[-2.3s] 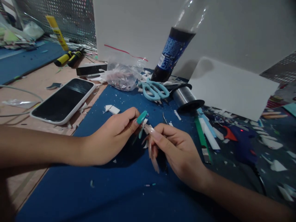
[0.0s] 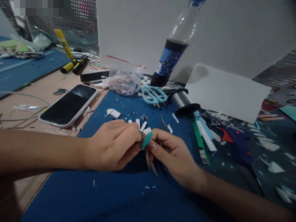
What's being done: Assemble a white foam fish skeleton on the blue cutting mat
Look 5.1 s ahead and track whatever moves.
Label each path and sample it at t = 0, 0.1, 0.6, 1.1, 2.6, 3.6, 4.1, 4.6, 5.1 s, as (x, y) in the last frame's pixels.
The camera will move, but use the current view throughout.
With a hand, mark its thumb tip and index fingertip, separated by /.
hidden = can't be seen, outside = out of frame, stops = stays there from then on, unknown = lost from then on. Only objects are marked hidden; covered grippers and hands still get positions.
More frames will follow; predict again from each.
thin clear line with small beads: (146, 139) (146, 137) (145, 137) (144, 137) (148, 133) (145, 139) (146, 139) (145, 139) (144, 137)
left hand: (137, 142)/(137, 151) (138, 128)/(136, 136) (138, 111)/(134, 112) (138, 106)/(133, 108) (144, 128)/(137, 134) (144, 138)/(134, 138) (144, 138)/(136, 139) (145, 140)/(136, 140) (143, 138)/(129, 139)
right hand: (144, 141)/(149, 152) (145, 138)/(150, 150) (144, 138)/(150, 153) (145, 136)/(150, 151) (153, 129)/(156, 145) (146, 133)/(154, 149) (147, 135)/(156, 150) (146, 135)/(154, 148) (145, 133)/(150, 145)

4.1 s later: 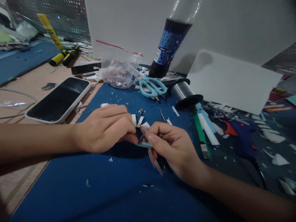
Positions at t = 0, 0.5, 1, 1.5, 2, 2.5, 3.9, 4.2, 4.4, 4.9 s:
thin clear line with small beads: (142, 136) (142, 135) (140, 133) (140, 134) (144, 138) (144, 128) (158, 126) (161, 127) (161, 128) (151, 125)
left hand: (141, 134)/(131, 135) (141, 136)/(132, 137) (139, 134)/(124, 136) (132, 127)/(126, 130) (142, 141)/(130, 141) (139, 97)/(133, 101) (141, 155)/(130, 158) unknown
right hand: (143, 131)/(154, 147) (142, 131)/(152, 145) (141, 128)/(147, 142) (141, 129)/(149, 146) (143, 128)/(140, 147) (146, 124)/(151, 146) (157, 113)/(163, 134) (166, 110)/(169, 130) (170, 109)/(172, 130) (158, 124)/(163, 150)

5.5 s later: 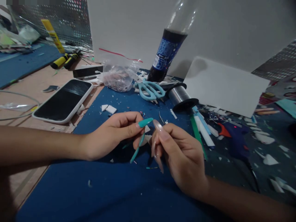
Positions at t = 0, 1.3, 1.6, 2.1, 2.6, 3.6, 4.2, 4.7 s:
left hand: (147, 123)/(140, 135) (149, 124)/(139, 136) (147, 124)/(139, 137) (148, 124)/(139, 137) (148, 124)/(139, 137) (147, 124)/(140, 137) (148, 124)/(141, 137) (138, 125)/(131, 137)
right hand: (158, 127)/(156, 148) (156, 131)/(153, 146) (156, 131)/(152, 146) (156, 131)/(153, 146) (156, 132)/(153, 147) (155, 131)/(152, 147) (153, 131)/(152, 148) (162, 128)/(147, 146)

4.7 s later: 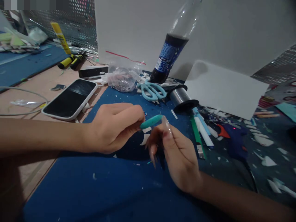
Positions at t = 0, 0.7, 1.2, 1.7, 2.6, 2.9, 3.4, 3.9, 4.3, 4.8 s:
left hand: (141, 122)/(134, 133) (143, 119)/(137, 129) (144, 104)/(141, 107) (147, 110)/(141, 107) (144, 105)/(138, 111) (150, 117)/(140, 132) (148, 118)/(141, 130) (147, 117)/(141, 127) (148, 118)/(141, 127) (150, 118)/(140, 126)
right hand: (164, 125)/(149, 142) (156, 128)/(154, 143) (166, 119)/(159, 131) (162, 118)/(158, 132) (162, 119)/(160, 133) (163, 120)/(161, 138) (163, 120)/(162, 142) stops

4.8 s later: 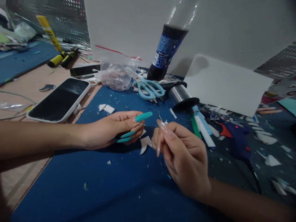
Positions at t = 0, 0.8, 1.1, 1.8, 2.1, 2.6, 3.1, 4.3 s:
left hand: (146, 119)/(135, 129) (144, 120)/(136, 130) (145, 118)/(133, 132) (151, 118)/(137, 131) (152, 122)/(139, 135) (145, 118)/(139, 130) (144, 115)/(137, 125) (142, 118)/(137, 129)
right hand: (162, 122)/(160, 146) (161, 123)/(160, 147) (154, 122)/(156, 144) (150, 123)/(153, 142) (153, 124)/(151, 136) (159, 125)/(155, 142) (159, 126)/(155, 144) (155, 124)/(153, 142)

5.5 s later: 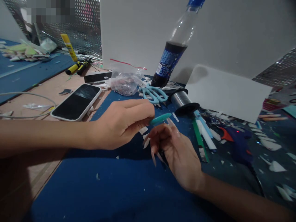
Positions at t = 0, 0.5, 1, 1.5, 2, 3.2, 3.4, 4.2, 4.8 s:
white foam fish skeleton: (143, 131) (143, 131) (139, 125) (137, 132) stops
thin clear line with small beads: (161, 124) (162, 122) (162, 121) (163, 122) (162, 122) (160, 130) (159, 130) (158, 131) (157, 127)
left hand: (149, 116)/(142, 129) (152, 118)/(143, 126) (141, 111)/(139, 113) (141, 110)/(138, 109) (136, 117)/(140, 120) (155, 124)/(145, 133) (155, 124)/(145, 133) (153, 125)/(145, 133) (153, 123)/(146, 132)
right hand: (170, 121)/(150, 137) (166, 124)/(159, 142) (165, 121)/(160, 139) (165, 121)/(160, 139) (164, 121)/(161, 138) (167, 131)/(160, 142) (165, 130)/(159, 143) (164, 130)/(160, 144) (162, 129)/(159, 142)

